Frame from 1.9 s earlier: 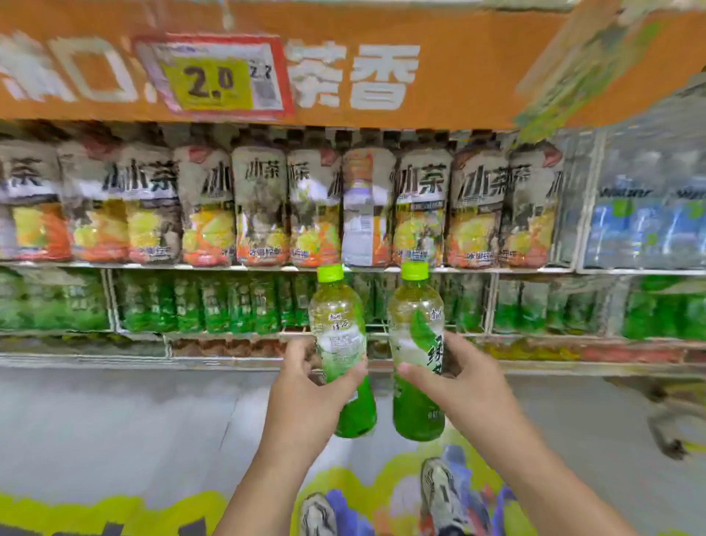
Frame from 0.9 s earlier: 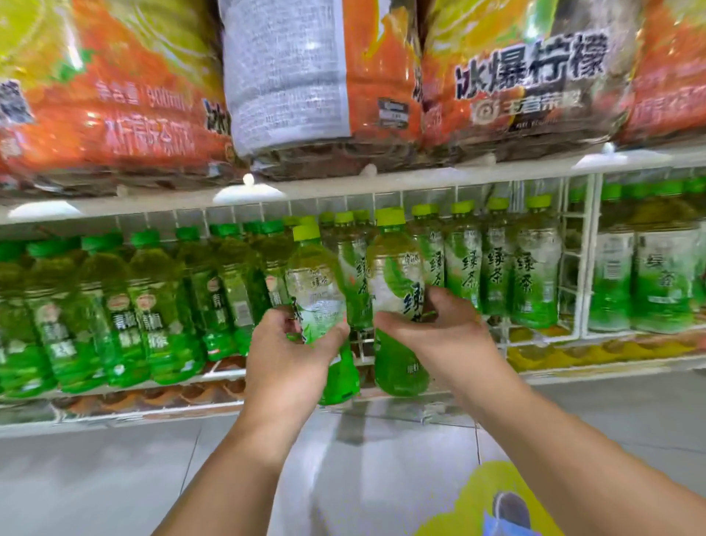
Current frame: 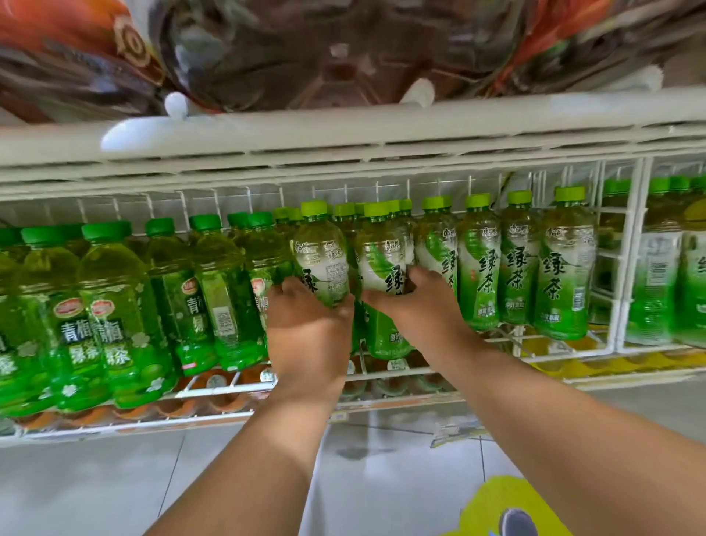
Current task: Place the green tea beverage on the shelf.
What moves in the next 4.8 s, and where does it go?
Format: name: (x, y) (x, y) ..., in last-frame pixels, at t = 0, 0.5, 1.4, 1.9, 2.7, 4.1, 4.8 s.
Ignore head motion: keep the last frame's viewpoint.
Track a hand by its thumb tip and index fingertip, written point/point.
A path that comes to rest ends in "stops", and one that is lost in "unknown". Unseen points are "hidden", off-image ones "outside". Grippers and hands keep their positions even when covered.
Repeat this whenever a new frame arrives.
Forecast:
green tea bottle: (325, 279) (333, 281) (318, 330) (318, 330) (318, 330) hidden hidden
green tea bottle: (384, 281) (380, 281) (395, 302) (395, 302) (395, 302) hidden hidden
left hand: (351, 291)/(305, 294) (345, 298)/(301, 283) (325, 353)/(297, 281) (308, 450)/(253, 299) unknown
right hand: (360, 292)/(387, 288) (360, 292)/(386, 284) (365, 334)/(380, 261) (415, 415)/(440, 280) unknown

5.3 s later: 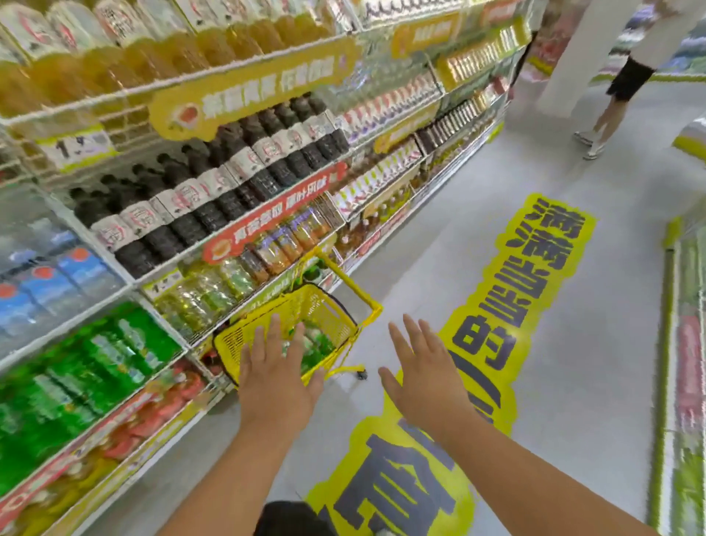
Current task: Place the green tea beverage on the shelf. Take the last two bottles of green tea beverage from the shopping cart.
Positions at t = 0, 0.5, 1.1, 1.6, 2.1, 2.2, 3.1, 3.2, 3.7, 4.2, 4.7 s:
green tea bottle: hidden hidden (278, 356) (278, 356) (278, 356) (278, 356) (273, 366) (271, 367) (270, 337) (261, 264) (228, 150)
green tea bottle: hidden hidden (291, 350) (291, 350) (291, 350) (291, 350) (287, 356) (287, 355) (295, 320) (304, 241) (286, 139)
left hand: (323, 363)/(298, 320) (315, 252)/(292, 222) (299, 220)/(269, 200) (292, 301)/(266, 294) (290, 355)/(267, 354) (290, 358)/(266, 359) (281, 365)/(266, 369) (278, 366)/(264, 369) (277, 334)/(260, 337) (274, 261)/(248, 263) (238, 136)/(200, 132)
right hand: (382, 365)/(396, 321) (359, 258)/(366, 226) (330, 216)/(325, 189) (320, 292)/(309, 274) (309, 341)/(303, 324) (305, 348)/(299, 331) (285, 366)/(292, 358) (286, 364)/(291, 357) (292, 330)/(296, 323) (301, 250)/(301, 244) (276, 130)/(278, 128)

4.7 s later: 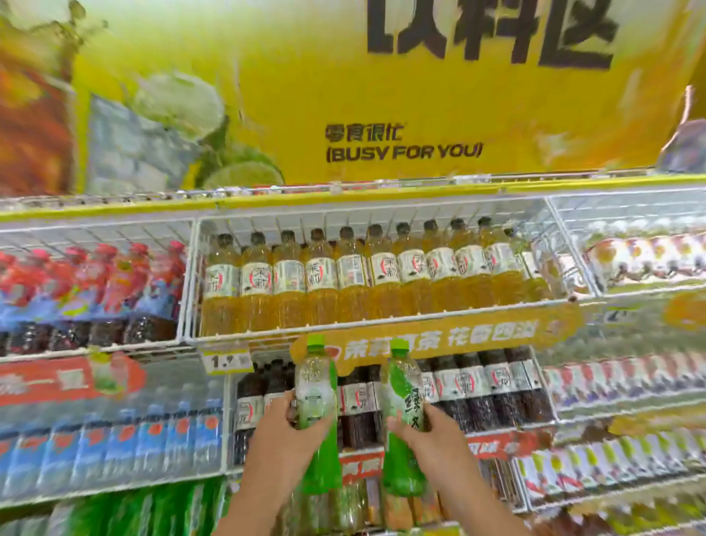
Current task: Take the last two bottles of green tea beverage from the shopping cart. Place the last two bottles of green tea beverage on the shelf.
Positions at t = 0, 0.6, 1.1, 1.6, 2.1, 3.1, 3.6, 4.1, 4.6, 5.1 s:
green tea bottle: (318, 414) (283, 293) (247, 277) (224, 304) (162, 446) hidden hidden hidden outside outside
green tea bottle: (403, 418) (365, 298) (318, 289) (313, 306) (283, 397) hidden outside outside outside outside
left hand: (333, 406)/(305, 384) (301, 294)/(281, 277) (270, 284)/(259, 270) (252, 310)/(237, 296) (198, 422)/(153, 401) unknown
right hand: (385, 411)/(407, 394) (342, 287)/(365, 281) (294, 281)/(329, 270) (291, 303)/(313, 291) (257, 407)/(275, 390) unknown

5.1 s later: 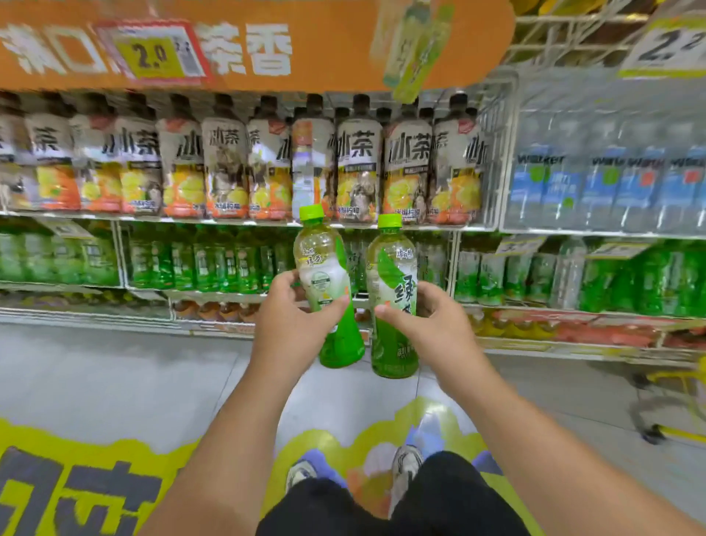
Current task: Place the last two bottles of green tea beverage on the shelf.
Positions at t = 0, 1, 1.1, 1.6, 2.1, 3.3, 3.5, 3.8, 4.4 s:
green tea bottle: (328, 287) (364, 269) (364, 267) (368, 249) (370, 251) (334, 258) (334, 258) (334, 258) hidden
green tea bottle: (393, 297) (390, 288) (393, 283) (393, 262) (392, 262) (372, 259) (372, 259) (372, 259) hidden
left hand: (349, 301)/(316, 278) (372, 285)/(357, 276) (371, 281)/(358, 272) (374, 263)/(353, 252) (371, 271)/(360, 257) (321, 296)/(310, 256) (313, 294)/(306, 243) (356, 285)/(350, 214) outside
right hand: (377, 307)/(390, 290) (382, 293)/(390, 287) (384, 285)/(394, 280) (383, 261)/(401, 256) (383, 265)/(405, 258) (365, 293)/(390, 255) (369, 304)/(397, 255) (418, 317)/(471, 265) outside

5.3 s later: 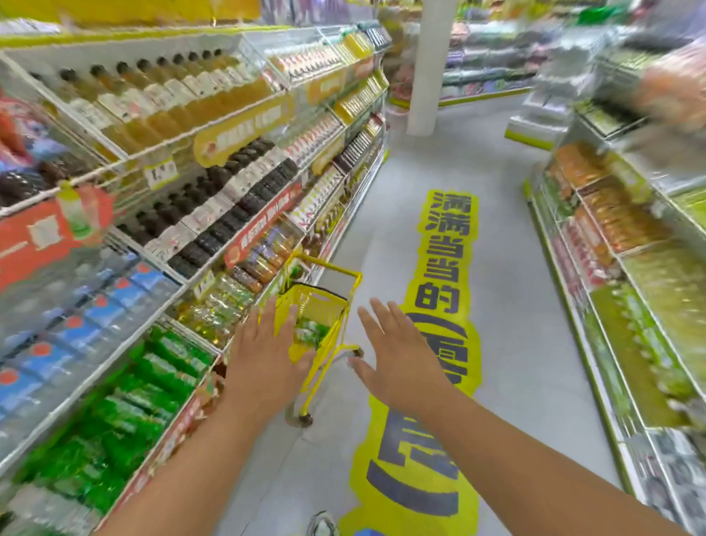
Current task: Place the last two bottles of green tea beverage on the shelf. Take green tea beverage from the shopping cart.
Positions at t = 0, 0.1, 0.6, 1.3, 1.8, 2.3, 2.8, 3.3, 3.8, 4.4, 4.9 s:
green tea bottle: hidden hidden hidden (308, 335) (308, 335) (308, 335) (307, 335) (305, 342) (293, 324) (282, 259) (246, 182)
green tea bottle: hidden hidden hidden (313, 329) (313, 329) (313, 329) (311, 328) (313, 334) (307, 314) (306, 243) (280, 170)
left hand: (314, 345)/(293, 307) (320, 313)/(303, 285) (345, 239)/(330, 216) (308, 244)/(288, 234) (306, 294)/(288, 289) (315, 325)/(296, 324) (318, 331)/(298, 337) (311, 335)/(303, 344) (300, 317)/(290, 325) (291, 249)/(276, 259) (260, 173)/(233, 180)
right hand: (349, 346)/(363, 298) (351, 313)/(363, 272) (367, 238)/(373, 215) (326, 242)/(320, 227) (314, 287)/(304, 277) (316, 319)/(308, 311) (315, 326)/(313, 322) (309, 334)/(313, 328) (305, 314)/(305, 310) (305, 240)/(303, 238) (283, 160)/(272, 164)

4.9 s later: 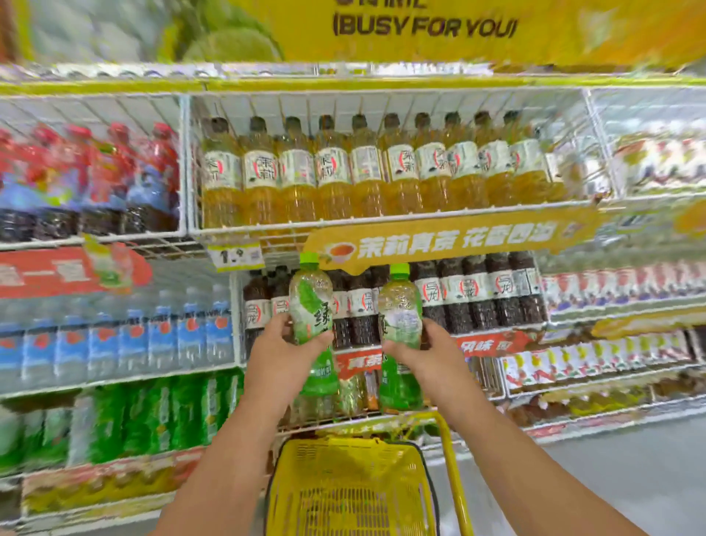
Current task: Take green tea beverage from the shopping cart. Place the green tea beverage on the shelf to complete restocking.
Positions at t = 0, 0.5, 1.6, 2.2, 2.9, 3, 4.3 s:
green tea bottle: (314, 325) (267, 215) outside hidden outside outside outside
green tea bottle: (400, 337) (364, 220) (26, 382) outside outside outside outside
left hand: (331, 330)/(298, 312) (287, 213)/(251, 203) outside unknown
right hand: (380, 338)/(401, 317) (339, 214)/(363, 197) outside outside outside outside outside

